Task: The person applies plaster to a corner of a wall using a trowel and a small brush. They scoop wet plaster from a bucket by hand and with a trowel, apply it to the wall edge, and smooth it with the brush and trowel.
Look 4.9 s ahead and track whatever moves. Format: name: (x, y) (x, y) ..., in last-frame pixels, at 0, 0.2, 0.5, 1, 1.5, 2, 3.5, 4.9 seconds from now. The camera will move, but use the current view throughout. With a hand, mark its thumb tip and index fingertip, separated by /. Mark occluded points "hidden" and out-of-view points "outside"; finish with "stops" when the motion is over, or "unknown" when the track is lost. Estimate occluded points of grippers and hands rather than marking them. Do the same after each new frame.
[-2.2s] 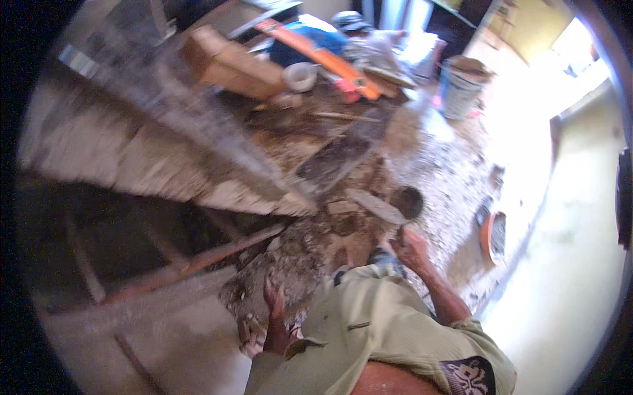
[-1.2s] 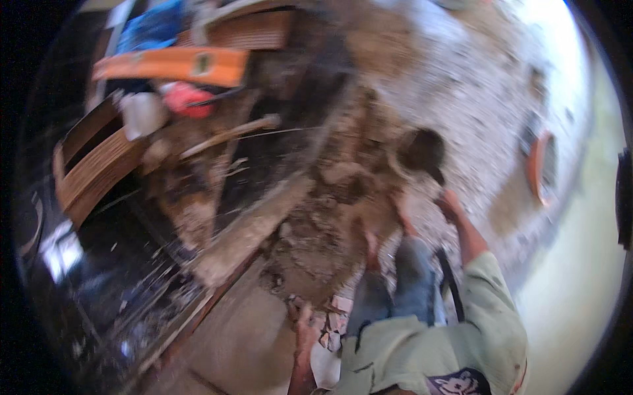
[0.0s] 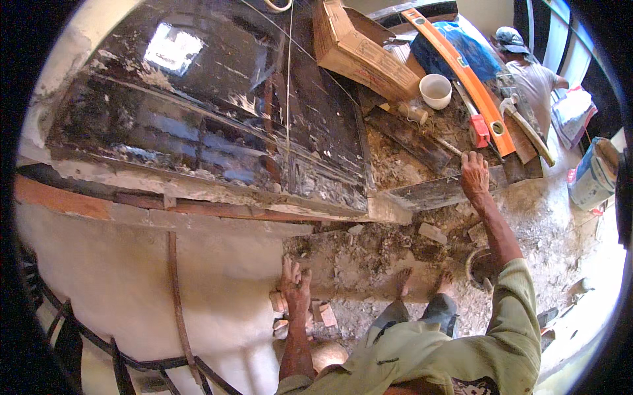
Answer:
long thin wooden stick: (447, 146) (453, 144) (457, 152) (343, 241) (314, 230) (309, 222) (300, 222) (380, 233)
left hand: (310, 272)/(285, 257) (277, 257)/(234, 242) (256, 243)/(174, 231) (283, 209)/(239, 201) (281, 210)/(244, 195) (281, 205)/(246, 196) unknown
right hand: (467, 164)/(467, 155) (468, 163)/(469, 157) (468, 183)/(469, 175) (361, 272)/(365, 255) (332, 269)/(336, 242) (323, 264)/(329, 237) (307, 263)/(319, 237) (380, 270)/(391, 249)

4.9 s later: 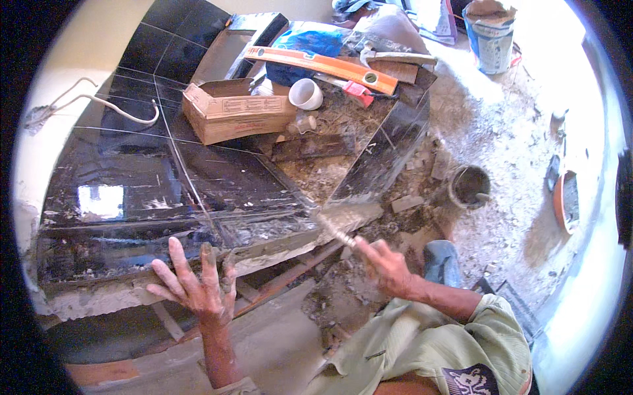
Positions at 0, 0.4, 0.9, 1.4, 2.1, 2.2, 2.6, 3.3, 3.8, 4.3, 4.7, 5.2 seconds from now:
long thin wooden stick: (341, 235) (363, 138) (347, 116) (360, 123) stops
small narrow metal tool with rounded wooden handle: hidden hidden hidden hidden hidden hidden hidden hidden hidden hidden (365, 245) (270, 278)
left hand: (232, 264)/(205, 240) (231, 271)/(204, 252) (232, 278)/(203, 259) (230, 290)/(205, 271) (214, 278)/(202, 252) (214, 274)/(201, 248) (217, 273)/(199, 249) (204, 254)/(171, 231) (201, 276)/(168, 258) (211, 274)/(170, 266) (235, 274)/(188, 260) (236, 273)/(201, 259)
right hand: (369, 262)/(359, 239) (382, 160)/(376, 140) (362, 133)/(355, 119) (395, 131)/(382, 113) (465, 172)/(466, 168) (476, 185)/(474, 180) (479, 196)/(476, 190) (403, 176)/(402, 173) (398, 181)/(398, 178) (421, 185)/(421, 182) (370, 245)/(362, 236) (302, 291)/(283, 274)

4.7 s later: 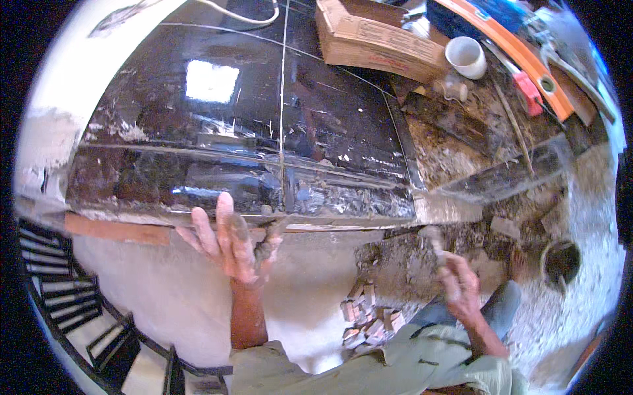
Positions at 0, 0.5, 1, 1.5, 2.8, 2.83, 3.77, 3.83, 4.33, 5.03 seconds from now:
small narrow metal tool with rounded wooden handle: (442, 265) (323, 250) (314, 239) (307, 236) (324, 264) (332, 266) (469, 163) stops
left hand: (285, 233)/(233, 203) (287, 232)/(250, 207) (287, 232)/(251, 208) (287, 233)/(276, 214) (283, 229)/(279, 218) (283, 229)/(279, 218) (280, 230)/(283, 225) (284, 234)/(285, 223) (273, 239)/(267, 236) (274, 246)/(269, 243)
right hand: (446, 268)/(446, 253) (346, 281)/(338, 256) (325, 258)/(322, 243) (313, 245)/(317, 237) (342, 285)/(343, 273) (353, 286)/(353, 275) (513, 136)/(509, 120) (514, 142)/(511, 128) (426, 207)/(427, 205) (420, 215)/(420, 213)

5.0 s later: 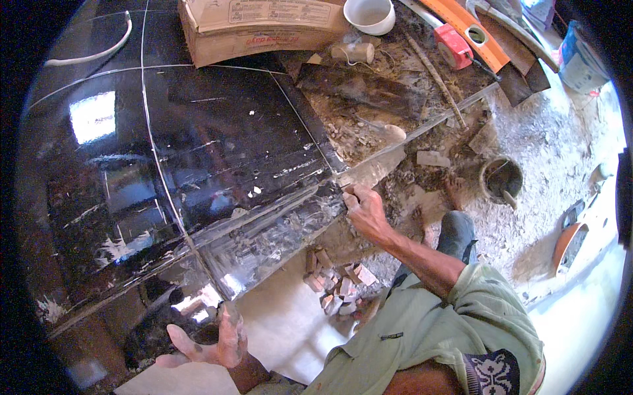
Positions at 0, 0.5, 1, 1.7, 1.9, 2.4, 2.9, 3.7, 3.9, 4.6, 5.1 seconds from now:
left hand: (231, 312)/(225, 312) (226, 301)/(215, 305) (228, 300)/(213, 304) (175, 295)/(201, 302) (182, 293)/(214, 303) (259, 307)/(240, 304) (258, 286)/(249, 284) (253, 287)/(253, 289) (254, 288)/(254, 288) (247, 294)/(244, 292) (245, 294)/(243, 290)
right hand: (348, 196)/(347, 192) (348, 196)/(349, 194) (349, 198)/(350, 194) (352, 194)/(351, 192) (353, 190)/(353, 191) (353, 187)/(353, 187) (351, 185)/(352, 185) (352, 189)/(349, 188) (351, 189)/(349, 189) (349, 192)/(349, 190) (359, 177)/(358, 175)

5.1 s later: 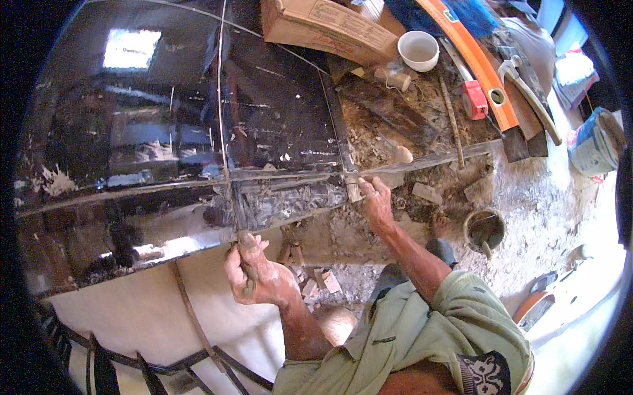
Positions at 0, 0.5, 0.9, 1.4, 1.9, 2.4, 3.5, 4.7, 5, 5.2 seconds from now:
left hand: (246, 241)/(242, 238) (301, 259)/(269, 230) (338, 231)/(278, 217) (335, 222)/(294, 195) (299, 239)/(259, 232) (292, 218)/(235, 227) (304, 246)/(263, 236) (299, 246)/(263, 230) (297, 247)/(256, 230) (277, 242)/(222, 230)
right hand: (362, 182)/(361, 181) (379, 198)/(380, 197) (408, 204)/(405, 194) (416, 211)/(418, 206) (381, 196)/(382, 189) (335, 210)/(319, 183) (327, 222)/(296, 205) (334, 232)/(287, 221) (323, 239)/(284, 223) (307, 222)/(287, 202)

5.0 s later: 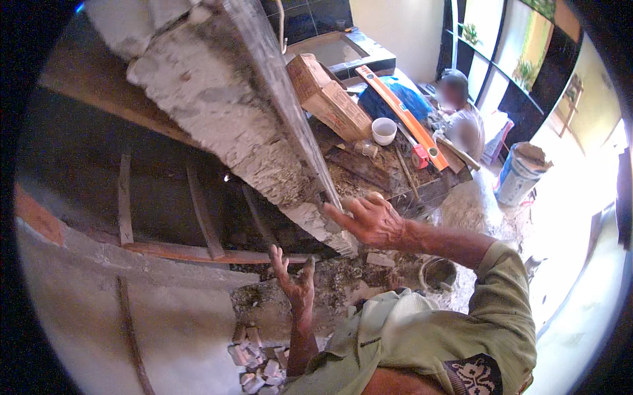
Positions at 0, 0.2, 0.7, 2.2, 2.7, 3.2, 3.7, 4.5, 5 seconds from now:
left hand: (313, 258)/(273, 245) (308, 240)/(251, 232) (320, 214)/(255, 205) (314, 283)/(280, 266) (313, 293)/(283, 280) (310, 300)/(282, 286) (302, 310)/(284, 296) (339, 322)/(330, 310) (420, 280)/(402, 275)
right hand: (352, 225)/(331, 206) (341, 212)/(340, 184) (322, 212)/(324, 185) (292, 190)/(305, 155) (298, 182)/(309, 160) (322, 191)/(328, 177) (372, 254)/(378, 238) (457, 292)/(458, 294) (434, 288)/(433, 287)

